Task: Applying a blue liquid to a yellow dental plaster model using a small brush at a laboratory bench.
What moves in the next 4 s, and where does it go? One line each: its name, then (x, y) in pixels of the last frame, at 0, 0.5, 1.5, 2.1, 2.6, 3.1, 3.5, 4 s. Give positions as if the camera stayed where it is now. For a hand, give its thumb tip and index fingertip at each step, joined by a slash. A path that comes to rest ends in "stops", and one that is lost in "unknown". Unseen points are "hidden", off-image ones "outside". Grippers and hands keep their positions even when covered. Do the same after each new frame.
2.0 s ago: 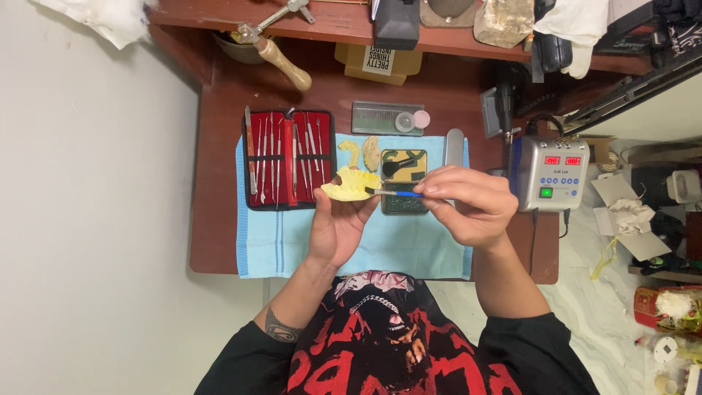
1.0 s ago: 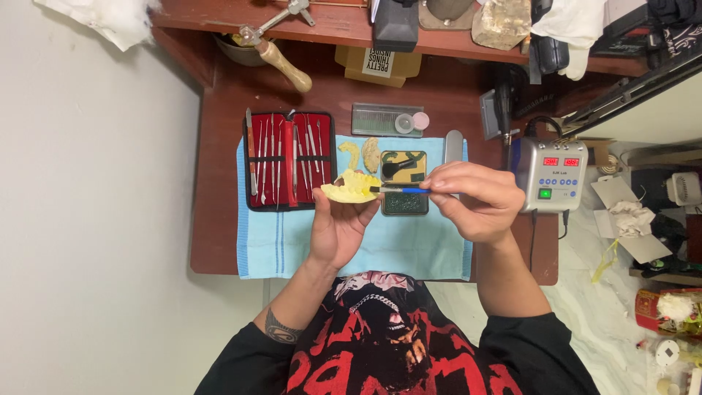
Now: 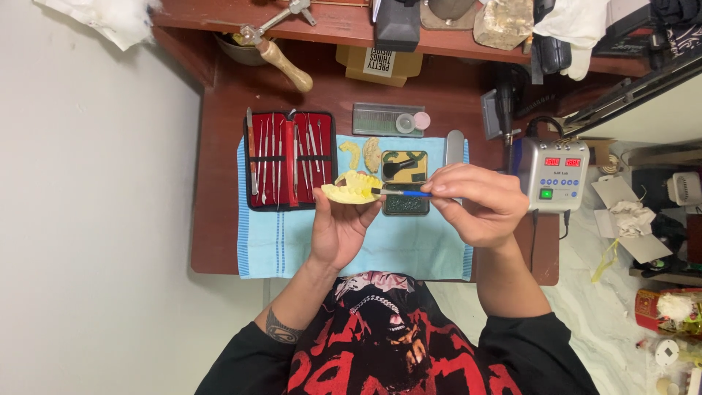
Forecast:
yellow dental plaster model: (353, 189) (353, 188) (351, 208) (360, 221) stops
small blue-handled brush: (418, 194) (420, 196) (447, 205) (435, 221) (436, 219) (437, 215) (432, 218) (431, 218)
left hand: (310, 189)/(355, 171) (312, 189)/(355, 172) (363, 260)/(318, 178) (383, 256)/(326, 226) (386, 252)/(336, 237) (386, 250)/(338, 237) (387, 249)/(339, 237) (388, 249)/(336, 228)
right hand: (430, 195)/(435, 195) (432, 199)/(437, 196) (461, 210)/(466, 206) (447, 229)/(447, 230) (446, 227)/(450, 226) (448, 221)/(450, 221) (443, 223)/(444, 224) (442, 225)/(443, 226)

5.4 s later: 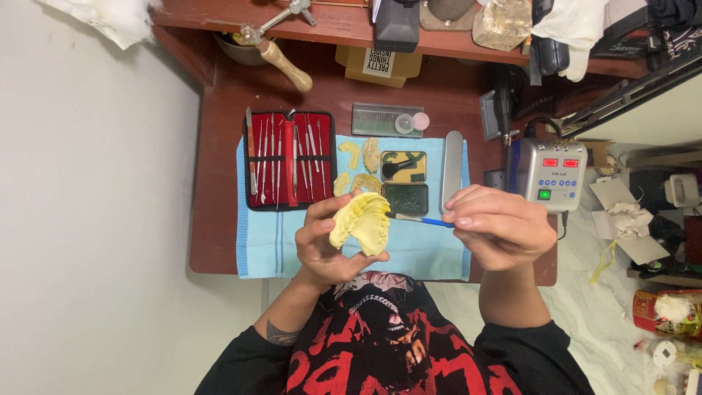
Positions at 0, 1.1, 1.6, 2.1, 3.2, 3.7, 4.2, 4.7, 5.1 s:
yellow dental plaster model: (362, 221) (354, 206) (356, 204) (355, 202) (359, 207) (350, 201) (353, 190) (361, 188) (361, 191)
small blue-handled brush: (435, 222) (419, 223) (419, 218) (422, 219) (436, 189) (437, 127) (432, 129) (423, 207) (414, 209)
left hand: (386, 256)/(329, 224) (312, 225)/(350, 183) (315, 222)/(348, 180) (315, 217)/(348, 177) (315, 205)/(367, 176) (311, 208)/(347, 169) (318, 193)/(345, 164) (325, 187)/(356, 158) (324, 190)/(356, 160)
right hand: (453, 229)/(457, 230) (438, 233)/(441, 236) (433, 227)/(435, 229) (437, 224)/(438, 227) (452, 193)/(455, 189) (439, 123)/(437, 121) (432, 126)/(430, 123) (437, 209)/(440, 206) (426, 213)/(429, 211)

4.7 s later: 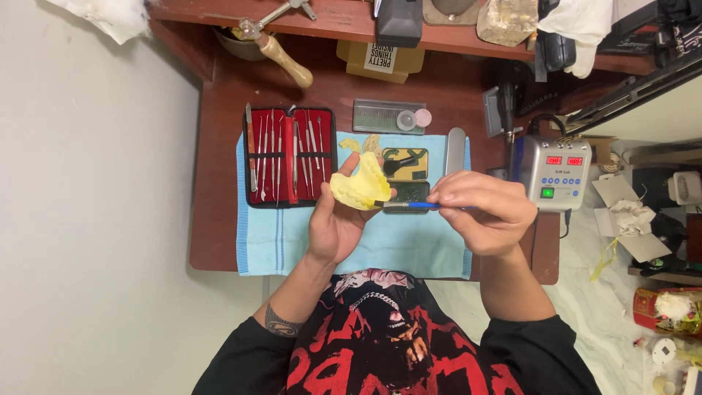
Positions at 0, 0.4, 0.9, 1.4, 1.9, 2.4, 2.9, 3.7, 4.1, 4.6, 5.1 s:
left hand: (325, 184)/(357, 154) (324, 187)/(356, 156) (325, 187)/(357, 157) (321, 192)/(350, 158) (321, 192)/(341, 166) (323, 195)/(339, 173) (324, 195)/(335, 172) (323, 192)/(336, 173) (320, 192)/(336, 172) (317, 189)/(337, 173) (321, 188)/(344, 173)
right hand: (438, 208)/(442, 204) (427, 211)/(430, 209) (428, 208)/(430, 206) (427, 217)/(429, 218) (428, 220)/(428, 224) (437, 215)/(438, 219) (434, 215)/(434, 219) (431, 217)/(429, 221) (431, 214)/(428, 220) (429, 214)/(429, 220) (438, 212)/(438, 218)

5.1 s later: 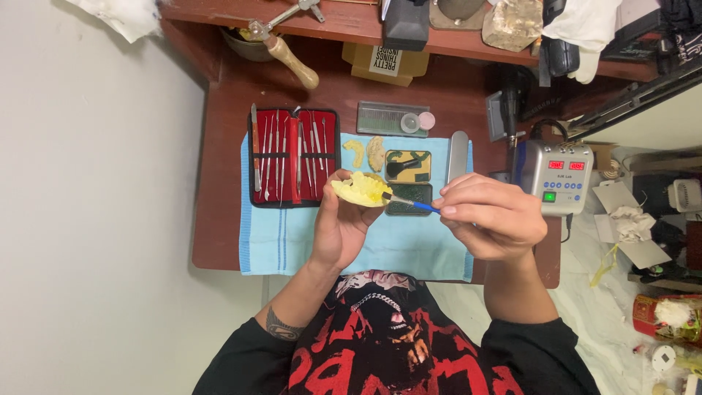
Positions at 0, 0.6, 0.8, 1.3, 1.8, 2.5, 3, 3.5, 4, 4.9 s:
yellow dental plaster model: (362, 191) (363, 190) (361, 190) (362, 217) stops
small blue-handled brush: (428, 207) (425, 204) (440, 208) (434, 226) (433, 223) stops
left hand: (325, 188)/(348, 174) (328, 191)/(346, 172) (332, 205)/(337, 168) (361, 262)/(324, 217) (369, 266)/(333, 227) (372, 265)/(335, 236) (373, 267)/(335, 237) (374, 266)/(337, 238) (372, 264)/(333, 230) (374, 264)/(333, 232)
right hand: (442, 213)/(442, 219) (435, 209)/(435, 212) (455, 212)/(456, 212) (455, 235)/(456, 241) (450, 229)/(454, 235) (454, 230)/(458, 234) (453, 228)/(457, 234) (460, 229)/(461, 233) stops

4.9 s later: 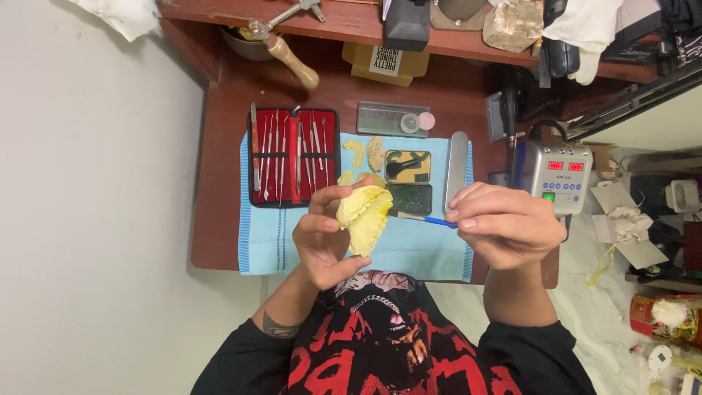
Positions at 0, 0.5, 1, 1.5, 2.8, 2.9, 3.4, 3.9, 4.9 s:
yellow dental plaster model: (364, 218) (364, 195) (366, 196) (368, 204) (376, 207) stops
small blue-handled brush: (438, 221) (450, 218) (430, 217) (442, 211) (443, 198) (439, 201) (438, 203) (441, 206) (435, 217)
left hand: (374, 264)/(333, 232) (326, 209)/(338, 177) (325, 204)/(345, 179) (324, 194)/(359, 186) (338, 189)/(374, 191) stops
right hand: (460, 229)/(460, 234) (472, 227)/(477, 227) (449, 226)/(450, 230) (465, 218)/(467, 218) (458, 190)/(461, 183) (451, 198)/(455, 191) (453, 199)/(457, 193) (455, 205)/(457, 198) (449, 223)/(453, 227)

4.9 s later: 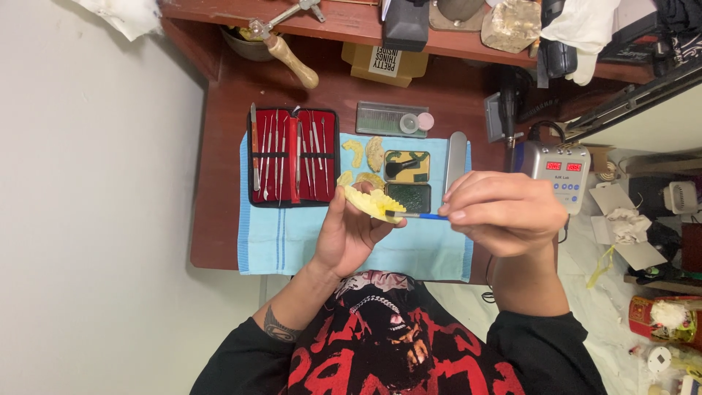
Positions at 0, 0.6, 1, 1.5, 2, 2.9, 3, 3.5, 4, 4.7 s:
yellow dental plaster model: (374, 204) (375, 206) (374, 205) (374, 204) (371, 202) (372, 216) (371, 214) (347, 189) stops
small blue-handled brush: (434, 216) (441, 210) (433, 215) (436, 213) (439, 211) (434, 205) (436, 203) (437, 128) stops
left hand: (337, 188)/(370, 189) (337, 188)/(368, 185) (336, 191)/(364, 184) (337, 193)/(362, 185) (334, 194)/(358, 181) (372, 263)/(349, 180) (369, 260)/(347, 177) (330, 215)/(329, 160) (335, 216)/(333, 159) (338, 216)/(331, 160)
right hand: (448, 222)/(452, 226) (455, 212)/(458, 214) (446, 217)/(450, 219) (447, 215)/(452, 215) (452, 209)/(456, 211) (449, 211)/(452, 217) (450, 206)/(454, 212) (441, 126)/(439, 123) (428, 125)/(425, 122) (443, 126)/(441, 124)

